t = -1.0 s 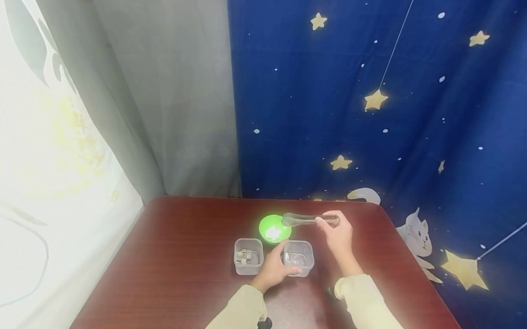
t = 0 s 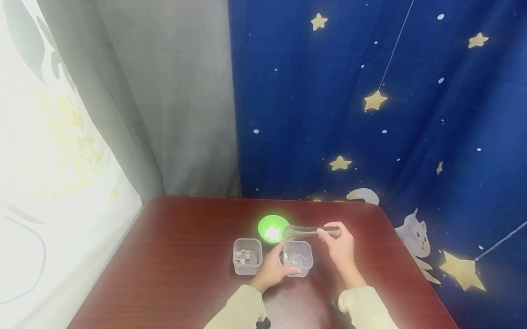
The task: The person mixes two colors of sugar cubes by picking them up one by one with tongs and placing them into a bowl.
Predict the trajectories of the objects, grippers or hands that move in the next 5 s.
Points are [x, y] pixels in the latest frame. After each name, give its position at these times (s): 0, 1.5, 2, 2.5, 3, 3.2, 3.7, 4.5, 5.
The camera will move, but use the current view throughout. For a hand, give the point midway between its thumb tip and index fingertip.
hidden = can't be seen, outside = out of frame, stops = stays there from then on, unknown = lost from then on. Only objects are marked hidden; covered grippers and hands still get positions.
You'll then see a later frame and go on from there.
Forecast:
metal tongs: [311, 232] [310, 253] [311, 254] [313, 254] [315, 250] [317, 246] [317, 237] [312, 225] [306, 217]
right hand: [318, 229] [313, 249] [314, 249] [315, 250] [318, 245] [320, 242] [323, 233] [318, 221] [311, 214]

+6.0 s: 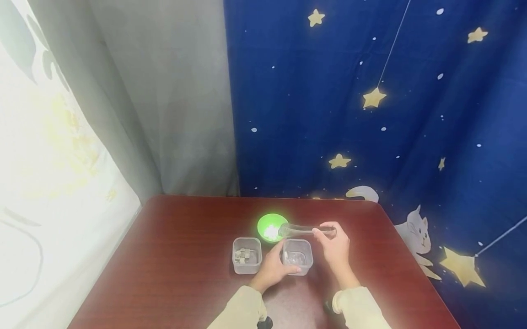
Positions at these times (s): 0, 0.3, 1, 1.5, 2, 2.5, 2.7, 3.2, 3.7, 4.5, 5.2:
metal tongs: [307, 230] [306, 235] [302, 241] [297, 244] [292, 245] [288, 244] [286, 244] [280, 246] [267, 247] [262, 247] [260, 248]
left hand: [289, 252] [289, 254] [283, 260] [279, 268] [274, 275] [259, 278] [250, 278] [232, 272] [228, 257] [235, 252] [238, 251]
right hand: [313, 229] [312, 234] [308, 239] [304, 243] [298, 244] [293, 243] [291, 243] [284, 244] [272, 246] [264, 247] [260, 247]

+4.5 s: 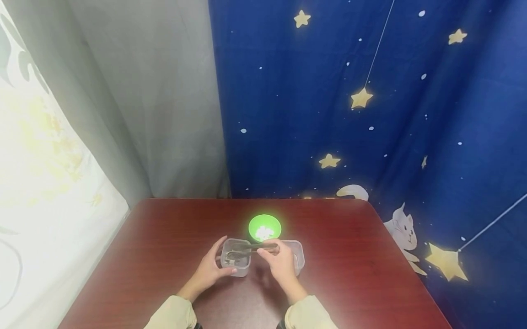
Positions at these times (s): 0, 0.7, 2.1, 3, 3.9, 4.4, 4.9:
metal tongs: [253, 249] [251, 250] [256, 241] [272, 230] [281, 223] [272, 227] [256, 239]
right hand: [255, 248] [252, 248] [258, 240] [275, 228] [284, 222] [274, 225] [257, 237]

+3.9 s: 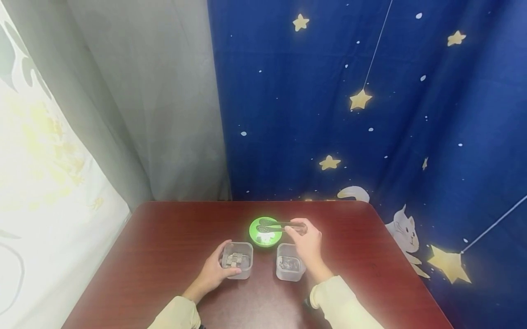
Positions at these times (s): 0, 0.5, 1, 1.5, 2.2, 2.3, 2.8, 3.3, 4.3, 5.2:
metal tongs: [282, 226] [272, 230] [256, 242] [248, 248] [247, 248] [247, 248] [250, 246] [256, 237] [277, 223] [281, 223]
right hand: [284, 225] [274, 228] [258, 240] [249, 247] [248, 247] [248, 247] [252, 243] [259, 235] [281, 221] [284, 221]

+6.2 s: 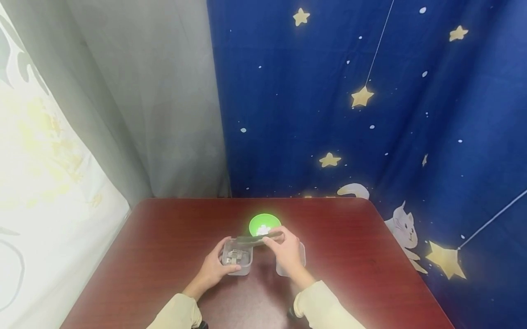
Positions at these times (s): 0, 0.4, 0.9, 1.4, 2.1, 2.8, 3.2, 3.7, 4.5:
metal tongs: [259, 239] [251, 249] [247, 251] [248, 252] [255, 244] [268, 229] [276, 224] [283, 222] [271, 232]
right hand: [261, 236] [252, 245] [247, 250] [248, 250] [258, 241] [272, 225] [280, 220] [287, 218] [274, 229]

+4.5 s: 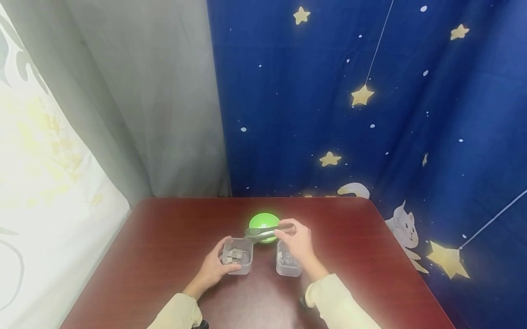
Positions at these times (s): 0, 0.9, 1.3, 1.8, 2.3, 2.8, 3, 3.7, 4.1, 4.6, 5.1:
metal tongs: [269, 231] [249, 247] [249, 250] [249, 249] [255, 241] [267, 227] [272, 222] [286, 212] [286, 214] [267, 231] [252, 247]
right hand: [272, 229] [248, 245] [248, 247] [250, 247] [257, 237] [270, 222] [276, 217] [292, 208] [291, 210] [271, 226] [254, 242]

